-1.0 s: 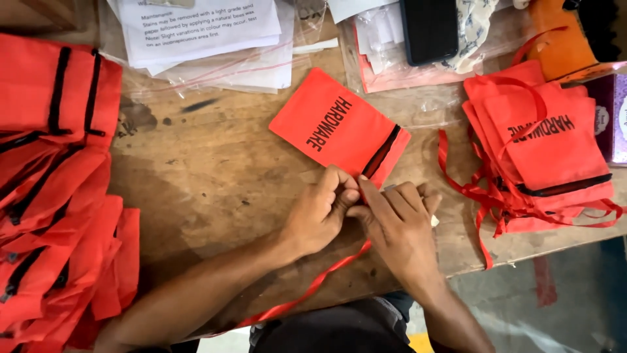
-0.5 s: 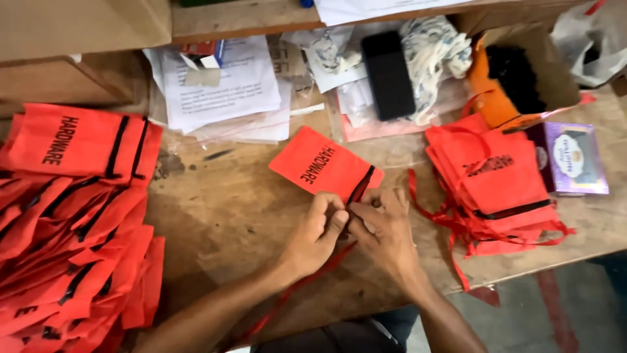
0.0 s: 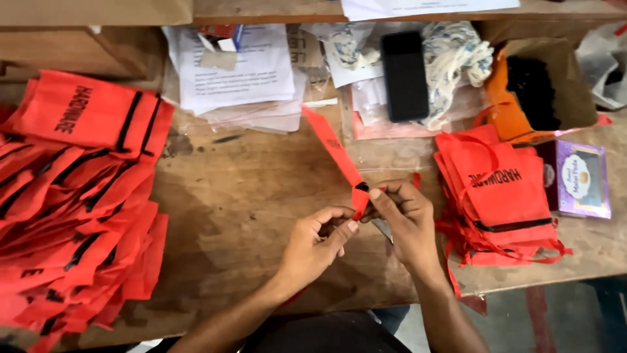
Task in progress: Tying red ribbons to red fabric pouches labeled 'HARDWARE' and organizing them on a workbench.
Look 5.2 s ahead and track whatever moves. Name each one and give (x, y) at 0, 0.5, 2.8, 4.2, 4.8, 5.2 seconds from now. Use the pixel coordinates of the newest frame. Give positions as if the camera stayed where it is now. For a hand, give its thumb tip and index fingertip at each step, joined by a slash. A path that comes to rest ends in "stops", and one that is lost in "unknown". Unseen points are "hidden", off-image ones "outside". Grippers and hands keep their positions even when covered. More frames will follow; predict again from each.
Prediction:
red HARDWARE fabric pouch: (336, 157) (327, 166) (331, 251) (327, 220) (321, 274) (317, 268)
long red ribbon: (299, 291) (297, 273) hidden (188, 334) (186, 340) (194, 330)
left hand: (354, 225)/(357, 218) (307, 216)/(318, 219) unknown
right hand: (376, 195)/(371, 191) (351, 203)/(356, 197) (340, 250)/(339, 216) (345, 249)/(328, 243) (330, 251)/(324, 212) (331, 241)/(366, 184)

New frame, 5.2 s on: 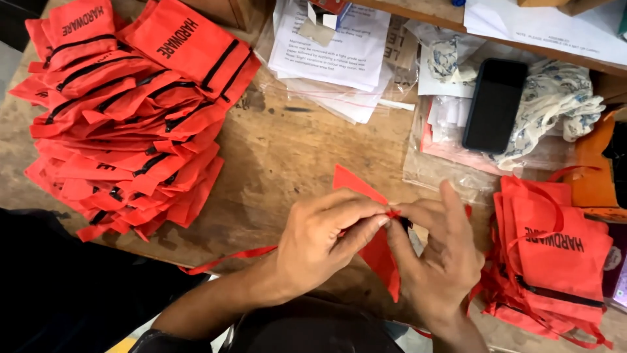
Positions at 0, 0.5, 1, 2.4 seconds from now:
red HARDWARE fabric pouch: (375, 240) (370, 248) (376, 248) (368, 187)
long red ribbon: (255, 253) (255, 251) (255, 255) (248, 264)
left hand: (383, 219)/(382, 208) (382, 224)/(377, 213) (375, 233)/(383, 211) (381, 222)/(383, 218)
right hand: (390, 223)/(449, 179) (390, 233)/(391, 218) (398, 227)/(399, 216) (423, 255)/(418, 260)

